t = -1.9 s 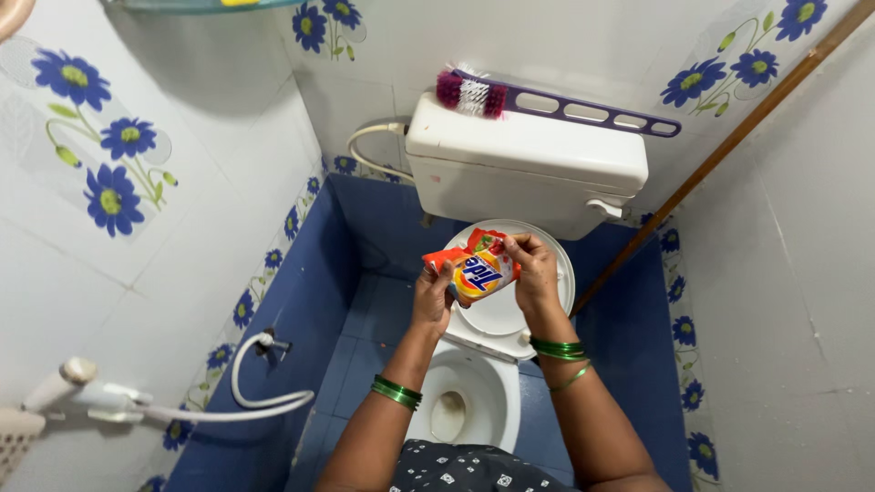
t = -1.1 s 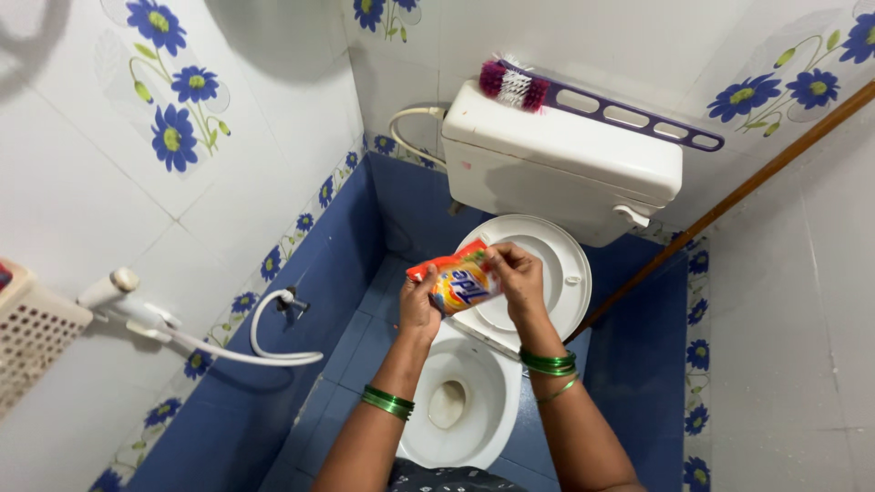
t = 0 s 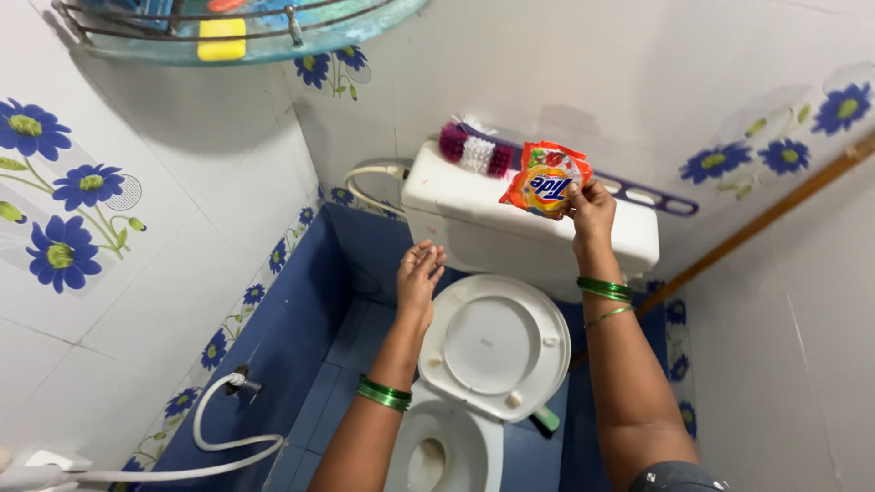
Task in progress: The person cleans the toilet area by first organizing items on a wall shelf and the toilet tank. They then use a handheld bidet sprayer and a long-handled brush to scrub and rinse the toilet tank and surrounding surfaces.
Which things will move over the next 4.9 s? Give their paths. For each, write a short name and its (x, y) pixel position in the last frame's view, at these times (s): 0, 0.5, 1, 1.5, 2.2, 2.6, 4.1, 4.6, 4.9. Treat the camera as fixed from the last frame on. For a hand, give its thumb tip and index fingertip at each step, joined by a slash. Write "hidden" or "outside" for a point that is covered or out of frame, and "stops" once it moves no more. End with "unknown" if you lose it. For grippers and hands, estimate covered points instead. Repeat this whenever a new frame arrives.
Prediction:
orange Tide detergent packet: (548, 180) (530, 146) stops
green plastic soap box: hidden hidden outside outside outside (482, 41) (437, 178) stops
blue hand scrubber: (137, 11) (137, 11) (137, 11) (137, 11) (137, 11) (137, 11) (137, 11) outside outside
left hand: (430, 250)/(430, 244) (434, 213)/(420, 201) (368, 95)/(350, 59) (306, 58)/outside (312, 81)/outside (303, 84)/outside (309, 90)/outside (305, 73)/outside (309, 88)/outside
right hand: (572, 184)/(571, 187) (545, 166)/(569, 150) (439, 72)/(448, 52) unknown

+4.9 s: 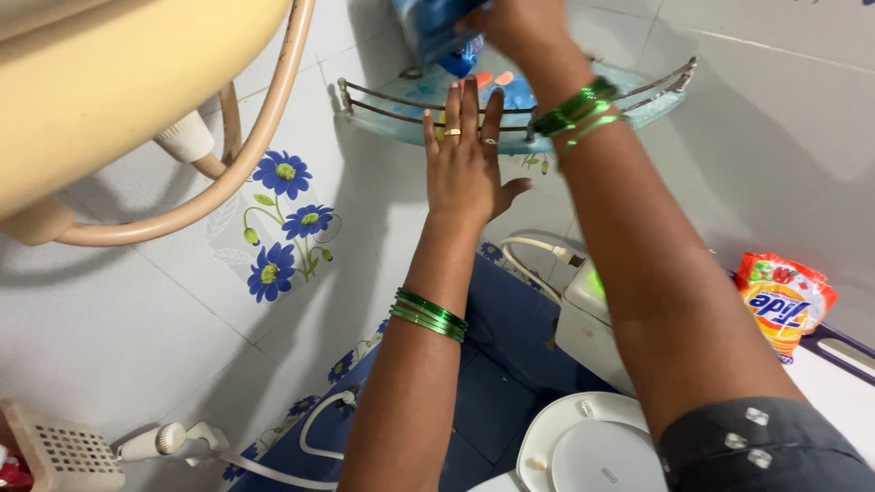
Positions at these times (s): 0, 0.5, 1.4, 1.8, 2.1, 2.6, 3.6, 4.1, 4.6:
blue hand scrubber: (440, 23) (747, 37) (861, 369) (859, 411) (858, 422) outside stops
thin red soap piece: (483, 79) (483, 79) (483, 79) (483, 79) (483, 79) (483, 79) (460, 78) outside hidden
blue detergent pouch: (463, 56) (463, 56) (463, 56) (463, 56) (463, 56) (463, 56) (463, 56) (463, 56) (454, 25)
left hand: (531, 186)/(494, 88) (527, 186)/(495, 86) (675, 354)/(675, 285) (725, 402)/(732, 330) (712, 406)/(723, 335) (646, 303)/(664, 245) (444, 188)/(402, 94) stops
right hand: (467, 31)/(471, 1) (752, 16)/outside (834, 365)/(863, 343) (837, 419)/(861, 391) (836, 426)/(848, 384) (750, 325)/(759, 287) (485, 88)/(452, 75) (498, 23)/outside (483, 25)/(469, 12)

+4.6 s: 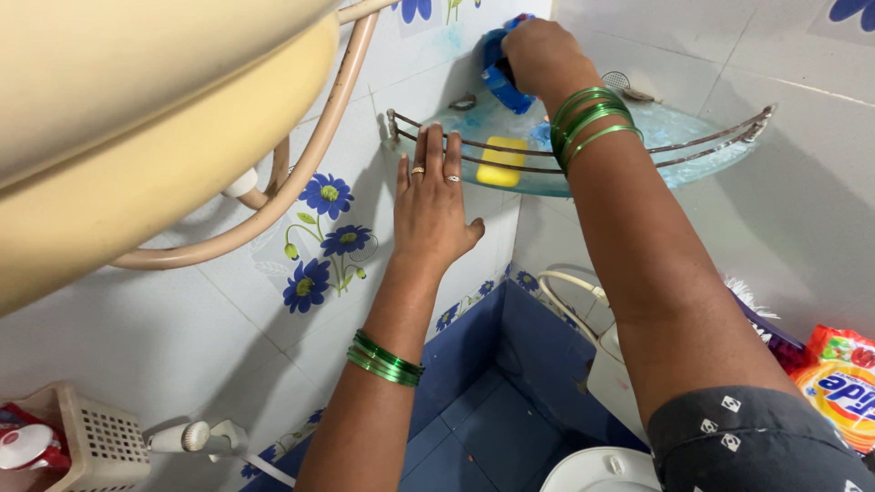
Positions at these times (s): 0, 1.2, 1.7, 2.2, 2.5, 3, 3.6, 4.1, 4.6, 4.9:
blue detergent pouch: (503, 68) (709, 94) (693, 99) (694, 99) (707, 96) stops
yellow soap bar: (502, 161) (502, 161) (502, 161) (502, 161) (502, 161) (501, 166) (507, 164) (509, 166) (550, 117) (666, 141)
left hand: (480, 224)/(451, 131) (478, 232)/(447, 140) (473, 232)/(447, 138) (475, 234)/(451, 140) (473, 234)/(448, 140) (474, 231)/(453, 138) (476, 233)/(452, 137) (475, 235)/(454, 140) stops
right hand: (530, 68)/(518, 55) (683, 62)/(686, 60) (651, 140)/(647, 95) (658, 110)/(668, 82) (641, 109)/(653, 99) (483, 187)/(485, 137) (487, 186)/(487, 128) (525, 176)/(495, 142) (548, 153)/(547, 111) (645, 156)/(659, 107)

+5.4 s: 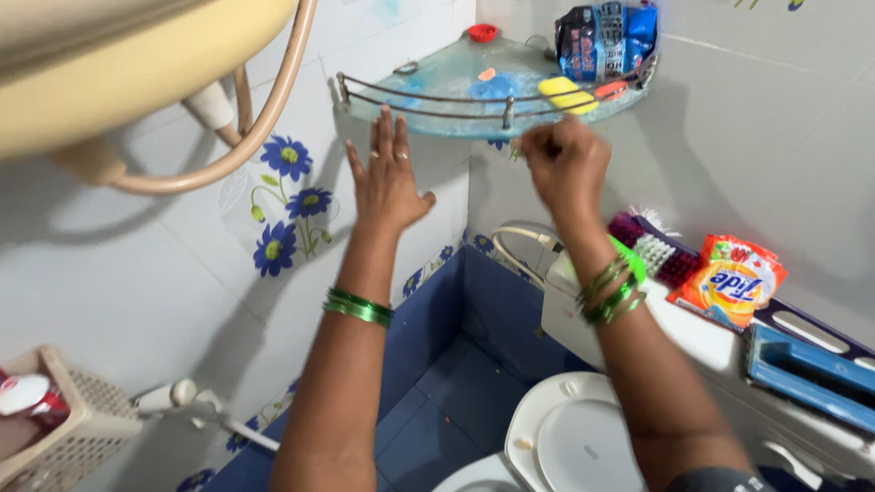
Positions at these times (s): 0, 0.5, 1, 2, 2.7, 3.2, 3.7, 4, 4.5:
white handheld bidet sprayer: (168, 396) (168, 396) (168, 396) (334, 292) (344, 122) (422, 135) (444, 133) (492, 121) (395, 91)
left hand: (432, 196)/(397, 112) (461, 351)/(420, 299) (235, 373)/(205, 378) (358, 304)/(337, 295) (352, 142)/(345, 146) (426, 160)/(413, 157) (447, 154)/(437, 147) (488, 147)/(471, 137) (396, 115)/(384, 115)
right hand: (527, 141)/(534, 145) (501, 333)/(503, 331) (438, 379)/(440, 373) (470, 349)/(469, 346) (530, 244)/(533, 242) (567, 250)/(568, 245) (608, 269)/(611, 267) stops

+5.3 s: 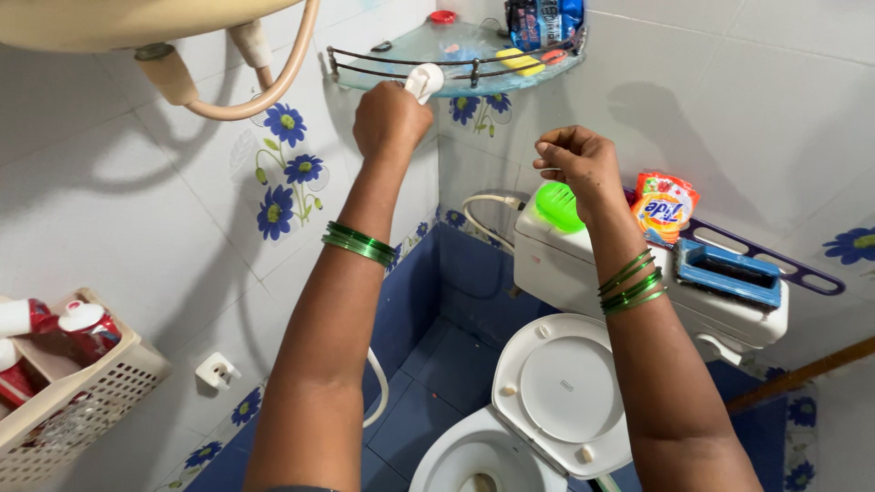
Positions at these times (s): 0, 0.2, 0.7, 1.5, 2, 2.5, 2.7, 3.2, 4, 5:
green plastic soap box: (559, 206) (559, 206) (559, 206) (559, 206) (559, 206) (559, 206) (559, 206) (559, 206) (559, 198) (491, 5)
white handheld bidet sprayer: (422, 83) (459, 94) (477, 98) (530, 179) (502, 198) (403, 96) (378, 97) (413, 95) (373, 153) (311, 214)
left hand: (417, 110)/(411, 108) (457, 118)/(446, 114) (477, 120)/(464, 117) (529, 198)/(519, 189) (506, 214)/(491, 210) (405, 116)/(396, 115) (377, 119)/(370, 122) (414, 114)/(405, 113) (394, 170)/(372, 169) (328, 234)/(309, 210)
right hand: (542, 146)/(543, 143) (565, 150)/(564, 141) (593, 169)/(593, 157) (623, 213)/(622, 206) (589, 220)/(588, 211) (545, 171)/(545, 164) (544, 158)/(544, 152) (552, 154)/(551, 149) (560, 223)/(580, 188) (476, 34)/outside

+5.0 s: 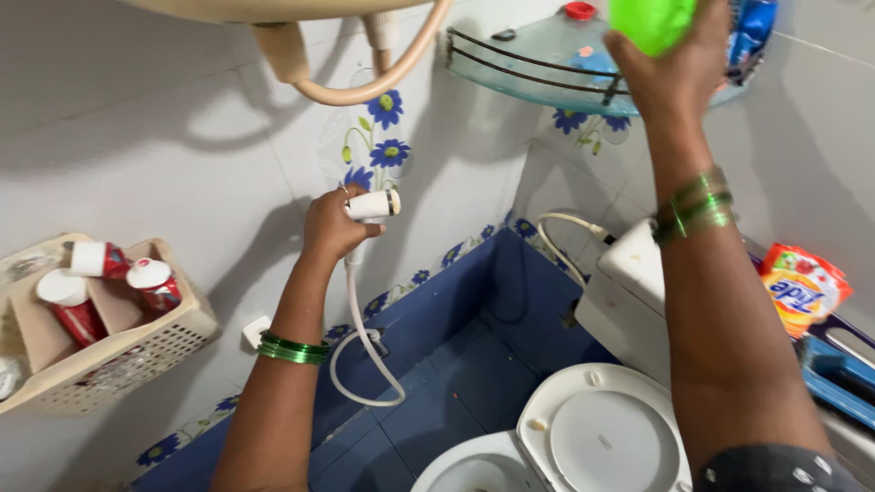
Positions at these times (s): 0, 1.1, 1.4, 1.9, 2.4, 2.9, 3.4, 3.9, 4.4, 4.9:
orange Tide detergent packet: (798, 288) (798, 288) (798, 288) (774, 284) (765, 287) (789, 292) stops
green plastic soap box: (651, 19) (548, 55) stops
blue hand scrubber: (839, 385) (839, 385) (839, 385) (839, 385) (839, 385) (844, 389) (829, 292) (661, 48) (643, 19) (628, 29)
white handheld bidet sprayer: (370, 206) (350, 252) (416, 266) (505, 296) (475, 313) (502, 314) (455, 306) (389, 247) (392, 200) (404, 214)
left hand: (383, 232)/(369, 201) (344, 270)/(352, 244) (430, 283)/(418, 252) (517, 308)/(497, 285) (490, 324)/(469, 303) (516, 323)/(494, 305) (466, 314)/(446, 295) (401, 261)/(383, 234) (403, 217)/(385, 188) (414, 228)/(399, 201)

